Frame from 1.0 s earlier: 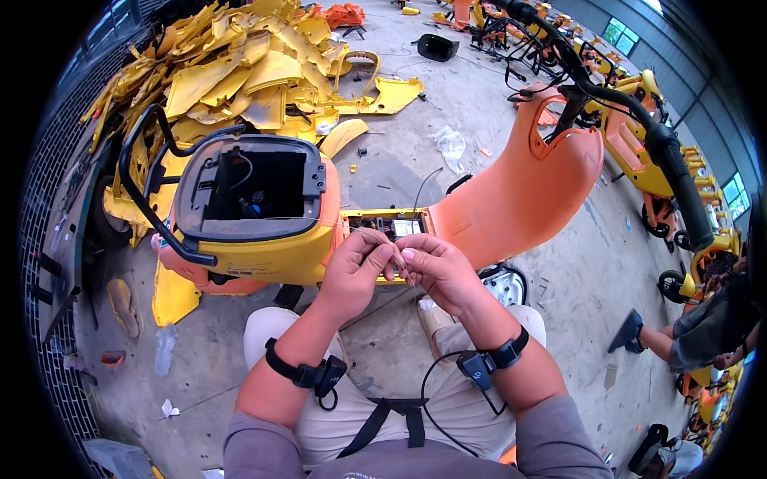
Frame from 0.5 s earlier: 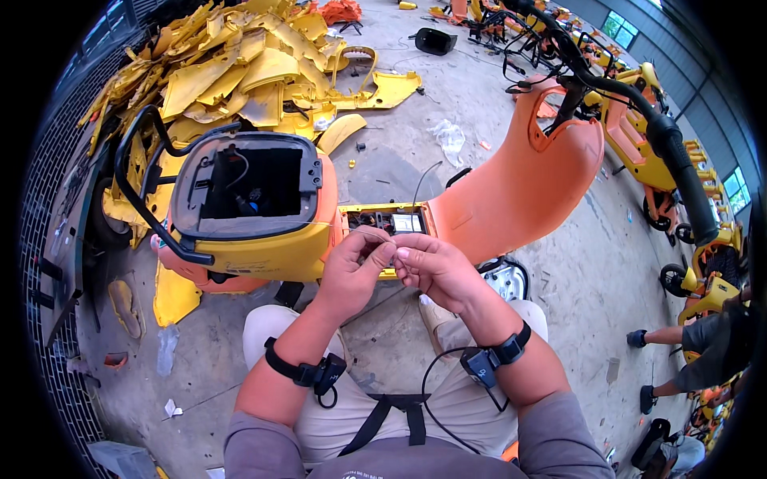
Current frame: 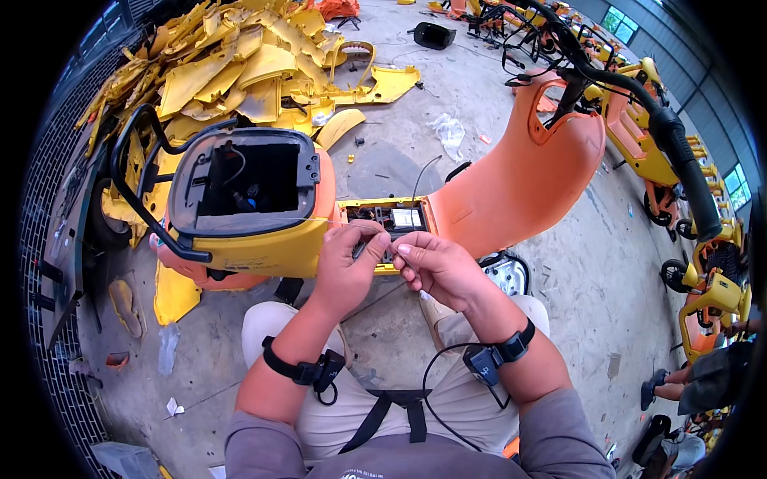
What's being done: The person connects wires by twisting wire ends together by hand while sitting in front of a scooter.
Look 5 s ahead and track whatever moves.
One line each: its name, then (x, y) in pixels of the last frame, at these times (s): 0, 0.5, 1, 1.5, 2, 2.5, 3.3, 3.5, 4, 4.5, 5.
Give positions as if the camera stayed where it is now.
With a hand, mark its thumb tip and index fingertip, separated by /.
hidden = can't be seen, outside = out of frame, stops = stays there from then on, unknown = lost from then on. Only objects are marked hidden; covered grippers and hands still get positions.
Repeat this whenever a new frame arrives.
thin bare wire strand: (381, 243) (367, 223) (452, 217) (487, 206) (450, 225) (436, 247) (433, 252) (432, 247) stops
left hand: (384, 240)/(382, 239) (366, 224)/(368, 222) (405, 262)/(419, 254) (432, 330)/(443, 326) (357, 235)/(396, 240) (314, 220)/(349, 240) (315, 209)/(360, 207) (397, 250)/(402, 240) (406, 257)/(413, 243) (405, 261)/(416, 244) (421, 276)/(418, 245)
right hand: (405, 246)/(396, 249) (415, 246)/(402, 255) (474, 224)/(463, 219) (504, 210)/(500, 204) (463, 233)/(461, 227) (449, 254)/(443, 247) (447, 260)/(441, 252) (447, 254)/(443, 245) (446, 251)/(443, 249) (444, 252)/(437, 256) (439, 247)/(440, 245)

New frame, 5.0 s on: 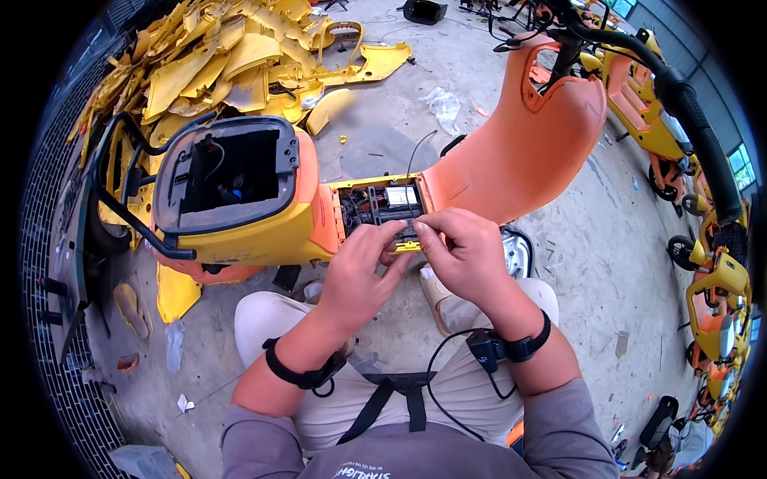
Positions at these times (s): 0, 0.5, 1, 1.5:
left hand: (406, 260)/(401, 227) (394, 251)/(389, 227) (389, 244)/(387, 233) (390, 241)/(387, 229)
right hand: (422, 228)/(424, 225) (435, 228)/(436, 228) (438, 228)/(433, 238) (435, 236)/(431, 245)

